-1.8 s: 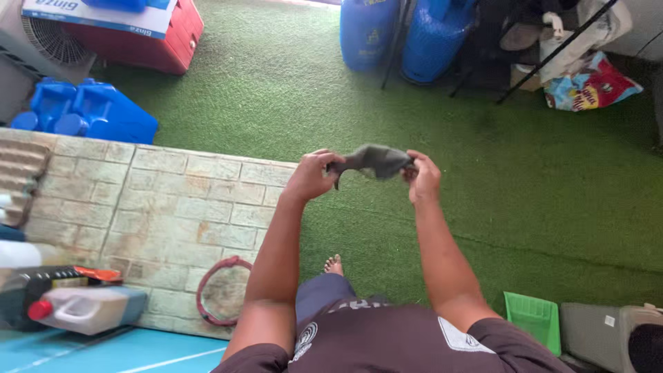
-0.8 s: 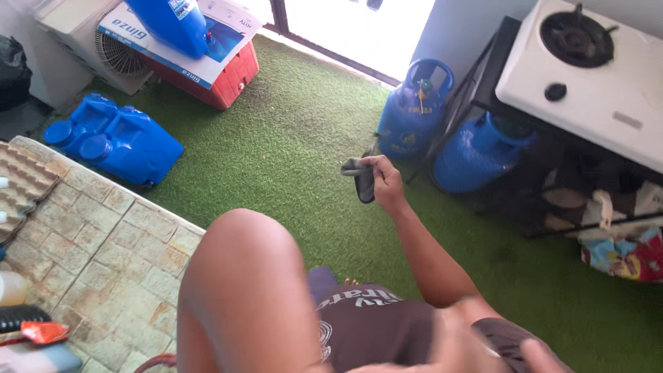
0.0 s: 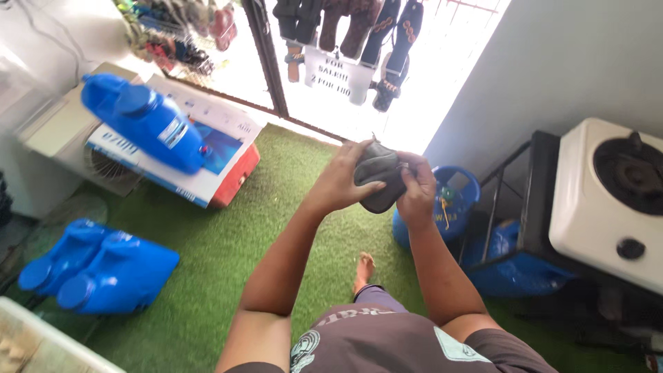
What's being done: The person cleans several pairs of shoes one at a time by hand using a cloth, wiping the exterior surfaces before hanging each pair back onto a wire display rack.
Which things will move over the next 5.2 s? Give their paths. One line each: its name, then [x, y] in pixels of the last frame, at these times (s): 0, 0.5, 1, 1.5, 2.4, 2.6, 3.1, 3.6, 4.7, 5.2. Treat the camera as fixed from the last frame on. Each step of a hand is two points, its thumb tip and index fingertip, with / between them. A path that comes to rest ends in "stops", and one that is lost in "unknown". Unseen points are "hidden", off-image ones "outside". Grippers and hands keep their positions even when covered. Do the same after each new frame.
dark grey and yellow cloth: [379, 176] [356, 56] outside outside outside outside outside [203, 49] [180, 62] [197, 18]
dark grey mule with gold chain: hidden outside outside outside outside outside outside [200, 30] [143, 55] [151, 39]
dark grey mule with gold chain: hidden outside outside outside outside outside outside [178, 49] [132, 96] [134, 97]
left hand: [381, 184]/[373, 143] [359, 76]/[355, 58] outside outside outside outside outside [181, 56]/[183, 63] [141, 103]/[117, 108] [117, 33]/[143, 23]
right hand: [403, 170]/[399, 156] [371, 47]/[360, 40] outside outside outside outside outside [197, 46]/[200, 45] [176, 62]/[170, 61] [189, 9]/[191, 6]

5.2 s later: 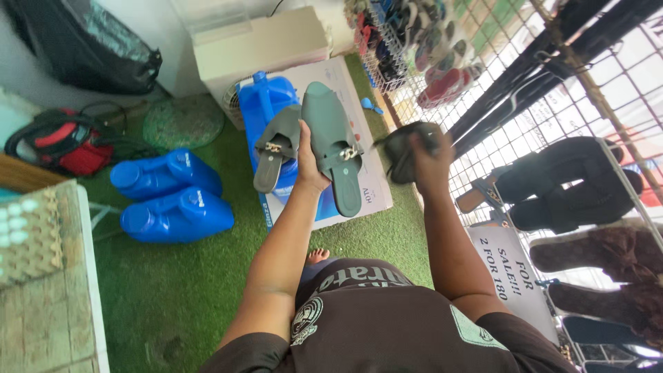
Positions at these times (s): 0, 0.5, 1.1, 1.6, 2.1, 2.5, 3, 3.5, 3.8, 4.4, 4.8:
dark grey and yellow cloth: [408, 150] [365, 105] [343, 145] [353, 126] [357, 140] [386, 142] [397, 153] [409, 163] [416, 169] [484, 204] [501, 276]
dark grey mule with gold chain: [331, 143] [354, 156] [357, 152] [356, 158] [351, 138] [349, 130] [384, 117] [422, 109] [429, 119] [481, 159] [535, 197]
left hand: [298, 121]/[340, 113] [332, 122]/[367, 121] [335, 123]/[374, 127] [339, 125]/[369, 120] [329, 111]/[367, 114] [320, 100]/[362, 98] [356, 106]/[397, 106] [399, 88]/[444, 116] [407, 94]/[457, 117] [462, 128]/[510, 158] [519, 154]/[575, 201]
right hand: [408, 136]/[417, 128] [359, 132]/[360, 98] [345, 161]/[336, 135] [351, 144]/[343, 116] [357, 158]/[345, 141] [385, 154]/[375, 135] [387, 158]/[388, 141] [398, 154]/[412, 132] [412, 167]/[423, 147] [463, 208]/[476, 192] [489, 273]/[496, 262]

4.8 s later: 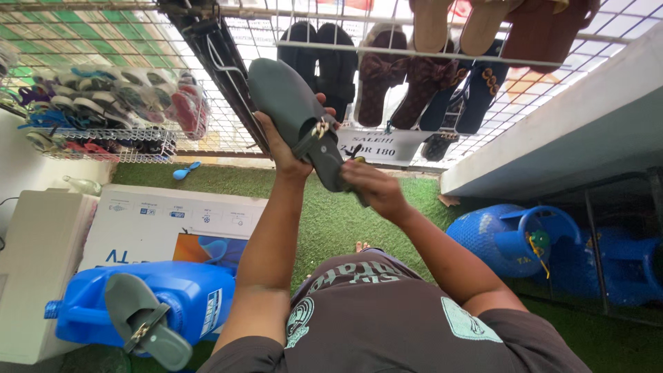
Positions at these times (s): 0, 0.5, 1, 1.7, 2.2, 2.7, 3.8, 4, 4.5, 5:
dark grey and yellow cloth: [355, 176] [367, 84] [350, 52] [376, 69] [395, 81] [356, 77] [375, 73] stops
dark grey mule with gold chain: [297, 119] [376, 143] [363, 118] [357, 91] [353, 93] [359, 95] outside outside outside outside
left hand: [251, 114]/[314, 91] [354, 116]/[380, 103] [343, 84]/[365, 76] [321, 65]/[363, 66] [318, 67]/[367, 74] [325, 73]/[371, 75] outside outside outside outside
right hand: [350, 183]/[341, 175] [370, 95]/[359, 67] [361, 64]/[345, 38] [390, 57]/[405, 12] [395, 91]/[381, 68] [367, 97]/[348, 84] [368, 58]/[379, 26] [369, 59]/[383, 25] [365, 63]/[376, 33] [365, 68]/[371, 38]

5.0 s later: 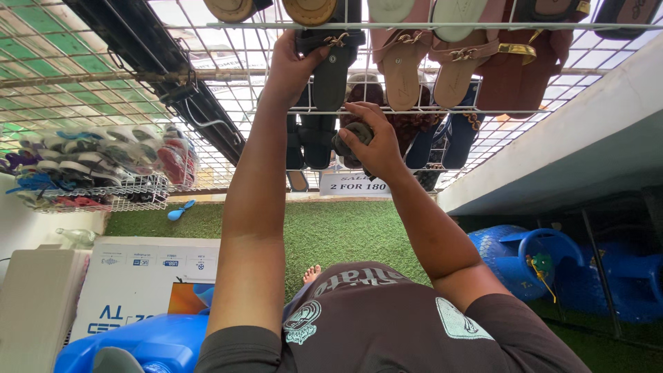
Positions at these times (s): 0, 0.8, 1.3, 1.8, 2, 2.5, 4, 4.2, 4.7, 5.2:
dark grey and yellow cloth: [352, 138] [352, 138] [346, 142] [290, 210] [251, 251] [154, 345] [286, 205] [289, 187] [299, 162] [322, 137]
dark grey mule with gold chain: [116, 362] [116, 362] [116, 362] [116, 362] [116, 362] outside [290, 206] [284, 188] [277, 160] [293, 171]
left hand: [327, 50]/[321, 34] [323, 50]/[318, 33] [327, 61]/[300, 25] [263, 202]/[276, 181] [227, 247]/[236, 228] outside [263, 186]/[297, 167] [264, 173]/[309, 166] [277, 148]/[308, 137] [289, 152]/[322, 147]
right hand: [341, 134]/[345, 105] [342, 133]/[345, 110] [334, 136]/[340, 111] [278, 206]/[273, 192] [240, 256]/[230, 243] [143, 341]/[148, 319] [298, 206]/[270, 188] [297, 202]/[271, 184] [305, 165]/[300, 131] [329, 163]/[313, 132]

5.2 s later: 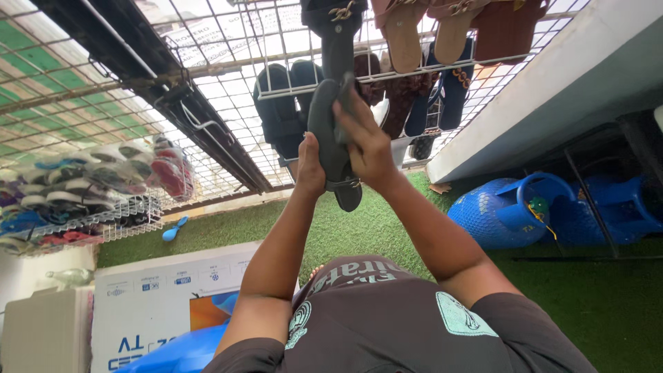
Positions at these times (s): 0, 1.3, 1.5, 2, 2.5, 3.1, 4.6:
dark grey and yellow cloth: [345, 112] [354, 99] [354, 101] [370, 92] [357, 138] [341, 153] [341, 168]
dark grey mule with gold chain: [334, 145] [340, 146] [344, 150] [347, 142] [315, 122] [315, 104] [315, 116]
left hand: [309, 135]/[336, 127] [316, 128]/[337, 120] [324, 133]/[342, 122] [325, 128]/[344, 120] [272, 113]/[305, 95] [274, 101]/[316, 81] [274, 107]/[315, 92]
right hand: [353, 138]/[337, 107] [357, 129]/[343, 92] [362, 130]/[340, 103] [377, 125]/[353, 99] [373, 165]/[345, 148] [346, 169]/[342, 134] [334, 179]/[327, 159]

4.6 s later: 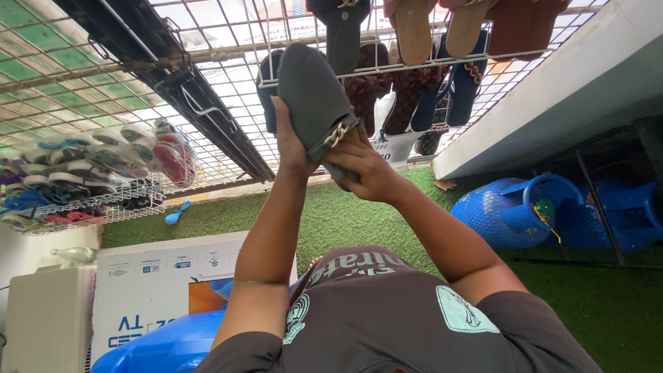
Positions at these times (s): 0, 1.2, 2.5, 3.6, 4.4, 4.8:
dark grey and yellow cloth: [342, 164] [363, 111] [326, 53] [295, 45] [282, 56] [307, 48]
dark grey mule with gold chain: [316, 109] [287, 90] [267, 32] [224, 22] [235, 18] [270, 23]
left hand: [273, 98]/[317, 84] [289, 92]/[260, 64] outside [213, 10]/outside outside outside
right hand: [334, 174]/[327, 153] [348, 118]/[350, 100] [318, 50]/[321, 27] [286, 45]/[285, 23] [266, 59]/[269, 36] [291, 46]/[304, 31]

